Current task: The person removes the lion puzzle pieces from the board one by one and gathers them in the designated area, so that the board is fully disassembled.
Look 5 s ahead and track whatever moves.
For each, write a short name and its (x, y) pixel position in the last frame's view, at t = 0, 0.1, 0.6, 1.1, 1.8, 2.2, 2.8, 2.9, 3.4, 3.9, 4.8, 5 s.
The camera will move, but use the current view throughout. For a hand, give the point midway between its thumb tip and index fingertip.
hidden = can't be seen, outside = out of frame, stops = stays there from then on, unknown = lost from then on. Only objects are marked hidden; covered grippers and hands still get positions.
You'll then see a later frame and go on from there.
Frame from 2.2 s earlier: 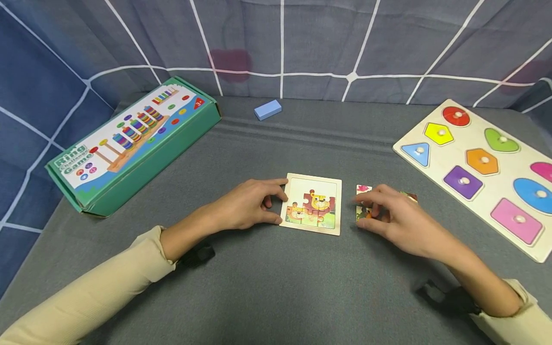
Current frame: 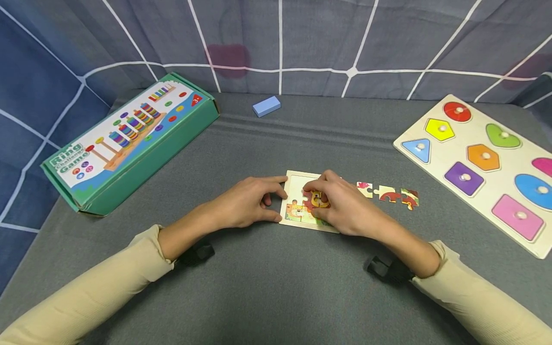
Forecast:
lion face puzzle piece with red mane: (311, 199) (312, 199) (311, 197) (314, 197) (338, 195) (361, 206) (389, 217) stops
right hand: (305, 203) (306, 202) (305, 195) (307, 196) (332, 196) (357, 206) (384, 219) (384, 218) (383, 217) (385, 217) (389, 219) (388, 220)

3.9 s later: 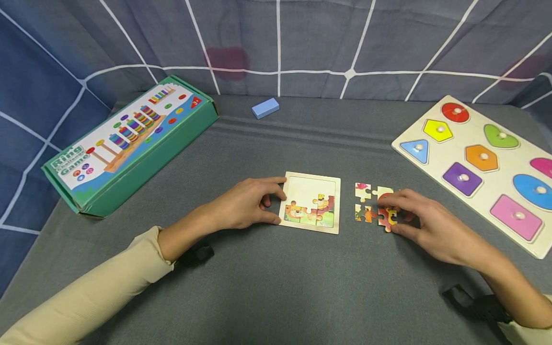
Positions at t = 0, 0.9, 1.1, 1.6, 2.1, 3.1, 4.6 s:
right hand: (383, 217) (387, 220) (387, 220) (386, 218) (383, 217) (319, 209) (322, 202)

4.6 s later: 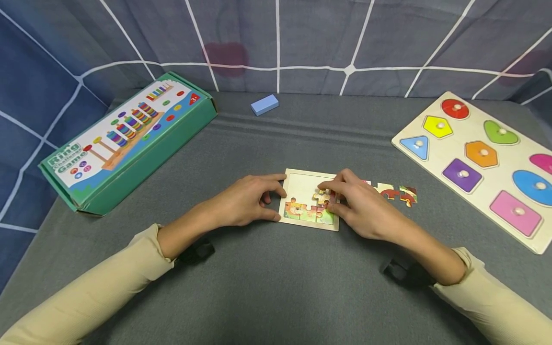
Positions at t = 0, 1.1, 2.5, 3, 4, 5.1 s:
yellow lion cheek and mane puzzle piece: (324, 197) (342, 204) (409, 218) (411, 220) stops
right hand: (322, 200) (340, 208) (409, 219) (410, 222) (412, 222) (331, 211)

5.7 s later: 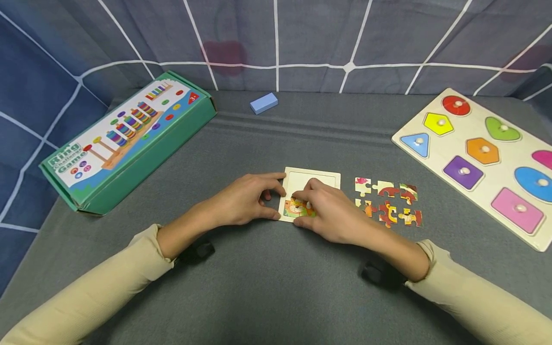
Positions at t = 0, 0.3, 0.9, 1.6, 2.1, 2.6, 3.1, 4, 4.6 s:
orange and green corner puzzle piece: (292, 208) (292, 207) (293, 207) (293, 206) (298, 207) (315, 213) (339, 222) (364, 232) (365, 234)
right hand: (291, 213) (292, 213) (293, 212) (293, 211) (300, 211) (315, 214) (338, 224) (364, 231) (364, 233)

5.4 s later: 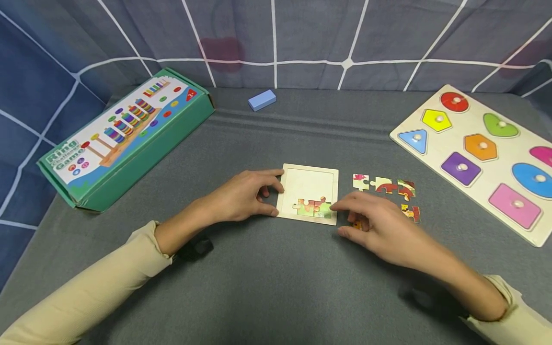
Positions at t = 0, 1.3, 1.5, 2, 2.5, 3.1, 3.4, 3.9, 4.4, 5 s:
lion body and grass edge puzzle piece: (305, 208) (305, 207) (305, 207) (306, 208) (306, 208) (310, 212) (317, 214) (334, 218) (364, 223) (386, 231)
right hand: (332, 223) (303, 212) (302, 211) (303, 211) (304, 212) (307, 218) (312, 217) (329, 222) (358, 226) (383, 236)

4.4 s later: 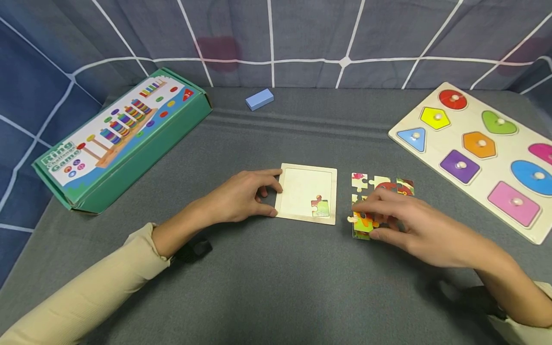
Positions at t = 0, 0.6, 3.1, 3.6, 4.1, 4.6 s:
lion body and grass edge puzzle piece: (363, 222) (385, 230) hidden hidden hidden hidden
right hand: (357, 226) (382, 235) (343, 218) (316, 213) stops

